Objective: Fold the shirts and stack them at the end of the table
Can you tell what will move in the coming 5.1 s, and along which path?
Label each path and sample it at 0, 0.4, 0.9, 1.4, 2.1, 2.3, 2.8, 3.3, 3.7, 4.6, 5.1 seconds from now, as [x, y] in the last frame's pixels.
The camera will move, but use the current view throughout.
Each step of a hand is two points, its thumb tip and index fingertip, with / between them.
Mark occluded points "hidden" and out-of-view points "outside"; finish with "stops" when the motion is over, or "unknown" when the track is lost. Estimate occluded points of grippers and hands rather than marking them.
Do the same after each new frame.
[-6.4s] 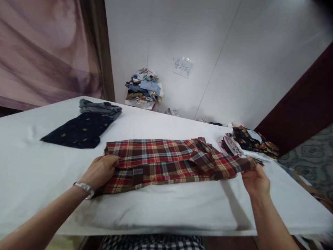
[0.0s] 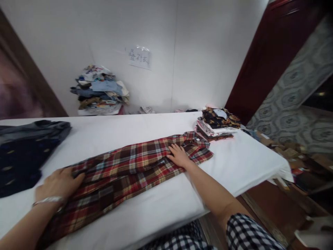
red and brown plaid shirt: [140, 168] [154, 165] [159, 164] [162, 162] [169, 159] [169, 159] [170, 159] [164, 162] [163, 162] [159, 162] [153, 167]
left hand: [85, 173]/[79, 174] [82, 175]/[60, 174] [87, 176]/[79, 167] [85, 179]/[76, 171] [132, 147]/[123, 141] [120, 158]/[109, 160] [124, 165]/[118, 168] [120, 165]/[118, 169] [121, 167]/[118, 168] [117, 167]/[117, 168] [112, 163]/[113, 159]
right hand: [168, 155]/[169, 147] [170, 157]/[170, 150] [171, 158]/[170, 150] [172, 158]/[170, 150] [172, 157]/[170, 150] [172, 157]/[170, 150] [157, 153]/[155, 146] [146, 140]/[143, 140] [143, 145]/[143, 140] [125, 185]/[132, 167] [128, 172]/[123, 165]

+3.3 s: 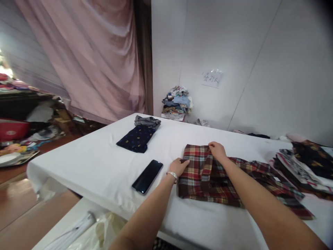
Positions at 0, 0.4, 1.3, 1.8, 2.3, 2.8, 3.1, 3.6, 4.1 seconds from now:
red and brown plaid shirt: [226, 178] [225, 178] [222, 176] [223, 178] [234, 181] [232, 180] stops
left hand: [189, 161]/[184, 163] [189, 163]/[184, 163] [186, 161]/[184, 162] [192, 157]/[190, 154] [218, 181]/[215, 171] [224, 208]/[224, 185] [212, 194]/[220, 189] [214, 200]/[223, 195] [227, 209]/[225, 191]
right hand: [209, 149]/[206, 148] [207, 152]/[206, 148] [193, 179]/[196, 167] [207, 170]/[198, 162] [235, 182]/[235, 169] [235, 181]/[235, 171] [235, 179]/[234, 170] [227, 170]/[232, 163] [230, 168]/[230, 165]

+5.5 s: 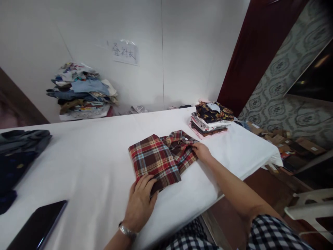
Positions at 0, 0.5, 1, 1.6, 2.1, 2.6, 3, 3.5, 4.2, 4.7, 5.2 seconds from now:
left hand: [155, 190]/[157, 181] [159, 193]/[157, 182] [157, 191]/[157, 181] [157, 192]/[157, 182] [156, 191]/[157, 182] [148, 185]/[150, 177] [137, 153]/[129, 148] [151, 150]/[148, 146] [173, 153]/[172, 155] [171, 153]/[169, 152] [170, 153]/[170, 152]
right hand: [194, 148]/[189, 146] [183, 138]/[178, 136] [169, 138]/[165, 136] [181, 135]/[180, 132] [167, 140]/[164, 139] [168, 142]/[165, 139] [186, 165]/[186, 158] [198, 153]/[195, 149] [197, 153]/[194, 152] [197, 153]/[195, 150] [199, 152]/[197, 150]

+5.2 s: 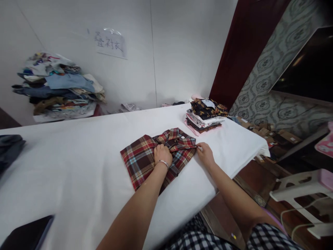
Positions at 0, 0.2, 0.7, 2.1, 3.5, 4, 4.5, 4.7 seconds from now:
red and brown plaid shirt: [159, 157] [160, 157] [160, 160] [142, 174] [140, 135] [148, 171] stops
left hand: [168, 152]/[167, 151] [168, 152]/[167, 151] [151, 149]/[147, 145] [105, 186]/[95, 181] [121, 126]/[112, 105] [125, 208]/[114, 180] [126, 166]/[118, 155] [131, 175]/[125, 160]
right hand: [197, 148]/[194, 147] [183, 159]/[180, 149] [176, 164]/[175, 152] [175, 177]/[177, 162] [170, 138]/[173, 120] [184, 179]/[175, 160] [164, 151]/[163, 143] [175, 159]/[171, 151]

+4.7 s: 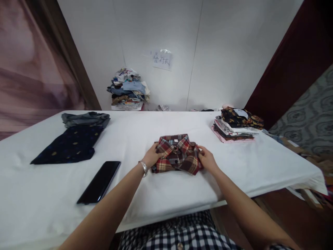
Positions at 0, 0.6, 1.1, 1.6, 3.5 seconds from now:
red and brown plaid shirt: [176, 155] [175, 156] [175, 155] [176, 156] [240, 112]
left hand: [165, 153]/[162, 143] [158, 152]/[154, 148] [164, 154]/[160, 151] [164, 155]/[155, 146] unknown
right hand: [198, 153]/[196, 147] [196, 153]/[192, 148] [189, 151]/[189, 143] [204, 161]/[204, 159] [255, 118]/[262, 112]

